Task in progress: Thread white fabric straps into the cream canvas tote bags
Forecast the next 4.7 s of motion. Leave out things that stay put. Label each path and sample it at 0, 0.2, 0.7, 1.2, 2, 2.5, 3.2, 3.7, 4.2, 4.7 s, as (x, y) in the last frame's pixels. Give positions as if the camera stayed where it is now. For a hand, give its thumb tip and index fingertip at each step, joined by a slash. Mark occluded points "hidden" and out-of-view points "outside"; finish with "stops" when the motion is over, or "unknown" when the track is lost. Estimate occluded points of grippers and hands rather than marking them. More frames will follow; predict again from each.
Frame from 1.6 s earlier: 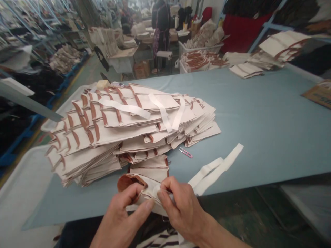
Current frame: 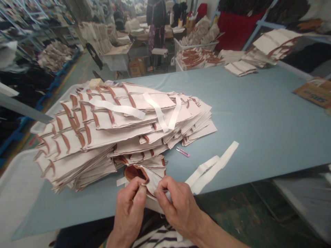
cream canvas tote bag with brown lining: (148, 189) (149, 189) (149, 192) (150, 197) (151, 201) (153, 197) (151, 191) (151, 190) (153, 191) (155, 194)
white fabric strap: (161, 194) (164, 194) (163, 194) (166, 198) (167, 192) (167, 189) stops
left hand: (145, 184)/(146, 199) (146, 184)/(147, 200) (147, 184)/(142, 203) (146, 179)/(144, 196) (151, 185)/(155, 202) (152, 185)/(151, 204) (156, 186)/(158, 194) (154, 185)/(158, 192) (152, 186)/(158, 196) (150, 183)/(151, 195)
right hand: (157, 187)/(158, 196) (160, 186)/(160, 195) (160, 188)/(161, 197) (163, 192)/(171, 202) (160, 187)/(166, 195) (162, 185)/(167, 192) (160, 181)/(163, 190) (160, 181)/(161, 188) (158, 184)/(163, 191) (157, 184)/(165, 190)

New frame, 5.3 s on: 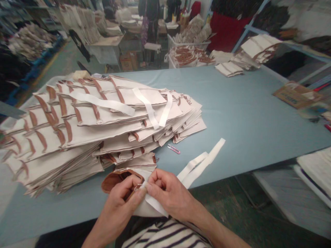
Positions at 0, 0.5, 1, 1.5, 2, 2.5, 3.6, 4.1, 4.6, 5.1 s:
cream canvas tote bag with brown lining: (145, 198) (148, 193) (155, 219) (155, 221) (156, 218) (154, 209) (152, 215) (142, 213) (140, 208) (140, 212)
white fabric strap: (156, 205) (149, 205) (135, 235) (135, 234) (141, 228) (138, 219) (136, 218) (135, 224) (132, 227) (129, 230)
left hand: (147, 185)/(140, 198) (135, 184)/(133, 200) (128, 215)/(128, 225) (129, 217)/(130, 227) (133, 210)/(126, 226) (131, 189)/(128, 211) (130, 184)/(131, 201) (126, 196)/(129, 211) (124, 199)/(123, 214) (126, 199)/(123, 214)
right hand: (144, 186)/(152, 191) (151, 174)/(153, 180) (134, 198)/(120, 199) (127, 210)/(119, 209) (130, 195)/(134, 202) (138, 181)/(133, 188) (137, 194)/(143, 195) outside/(145, 221) outside/(147, 228) outside/(145, 233)

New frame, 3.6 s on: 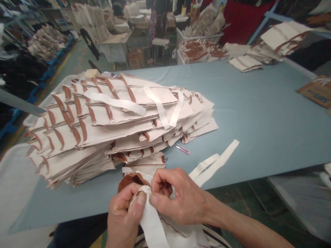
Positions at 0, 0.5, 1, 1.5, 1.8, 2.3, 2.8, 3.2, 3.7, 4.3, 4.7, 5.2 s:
cream canvas tote bag with brown lining: (168, 222) (157, 217) (154, 211) (154, 216) (153, 216) (150, 224) (159, 220) (165, 228) (166, 225) (166, 224) (168, 230) (174, 218)
white fabric strap: (153, 224) (150, 229) (146, 230) (144, 234) (142, 235) (170, 247) (157, 247) outside (159, 246) (162, 246) outside (179, 245)
left hand: (145, 187)/(145, 203) (141, 200)/(143, 213) (139, 202)/(138, 216) (142, 203)/(137, 216) (143, 202)/(135, 216) (159, 212)/(163, 228) (151, 199)/(148, 213) (149, 217)/(151, 219) (139, 218)/(158, 205) (142, 207)/(155, 202) (142, 218)/(145, 224) (168, 196)/(149, 216)
right hand: (152, 198)/(159, 199) outside/(160, 226) outside/(161, 232) outside/(159, 236) outside/(161, 238) outside/(120, 209) outside/(171, 211) outside/(173, 216) (156, 207)/(173, 213) (149, 214)/(170, 212) (163, 225)/(177, 230) (174, 226)/(179, 209)

